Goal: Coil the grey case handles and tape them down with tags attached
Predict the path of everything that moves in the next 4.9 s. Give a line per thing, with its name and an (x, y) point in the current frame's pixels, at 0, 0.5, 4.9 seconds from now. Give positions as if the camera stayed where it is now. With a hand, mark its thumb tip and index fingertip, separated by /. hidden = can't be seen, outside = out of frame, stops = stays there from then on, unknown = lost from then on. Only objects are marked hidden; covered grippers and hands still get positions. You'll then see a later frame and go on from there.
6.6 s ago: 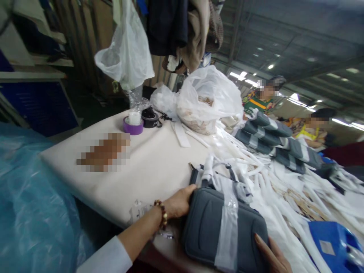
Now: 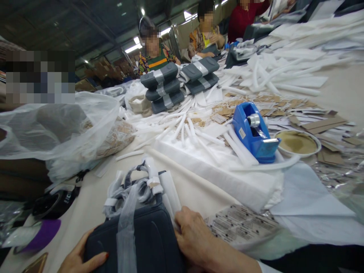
taped bundle of grey cases: (134, 237) (136, 236) (88, 270)
left hand: (106, 245)/(100, 230) (107, 246)/(106, 226) unknown
right hand: (174, 228)/(176, 230) (182, 225)/(183, 229) unknown

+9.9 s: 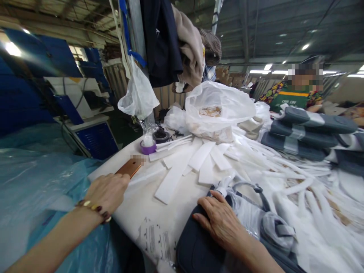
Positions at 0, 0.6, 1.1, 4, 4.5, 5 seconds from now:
taped bundle of grey cases: (227, 239) (227, 239) (227, 239) hidden hidden (240, 220)
wide white foam strip: hidden (180, 183) (184, 185) (201, 198) (200, 195) (209, 194)
left hand: (115, 185)/(121, 191) (179, 183)/(172, 187) (181, 185)/(177, 190) (198, 203)/(193, 201) (200, 201)/(196, 200) (208, 197)/(206, 197)
right hand: (195, 214)/(199, 211) (198, 197)/(201, 212) (202, 196)/(200, 205) unknown

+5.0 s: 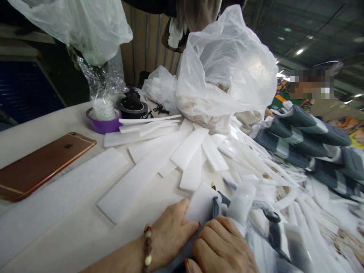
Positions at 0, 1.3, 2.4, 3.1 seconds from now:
taped bundle of grey cases: (233, 254) outside outside outside
wide white foam strip: (196, 220) hidden (175, 243) hidden
right hand: (188, 258)/(198, 264) (178, 235)/(182, 205) (176, 225)/(179, 225) (172, 223)/(182, 223)

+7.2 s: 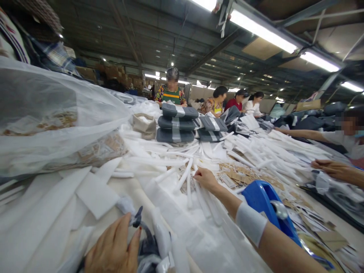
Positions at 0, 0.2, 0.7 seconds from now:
right hand: (192, 175)/(195, 176) (196, 173)/(197, 174) (194, 168)/(198, 172)

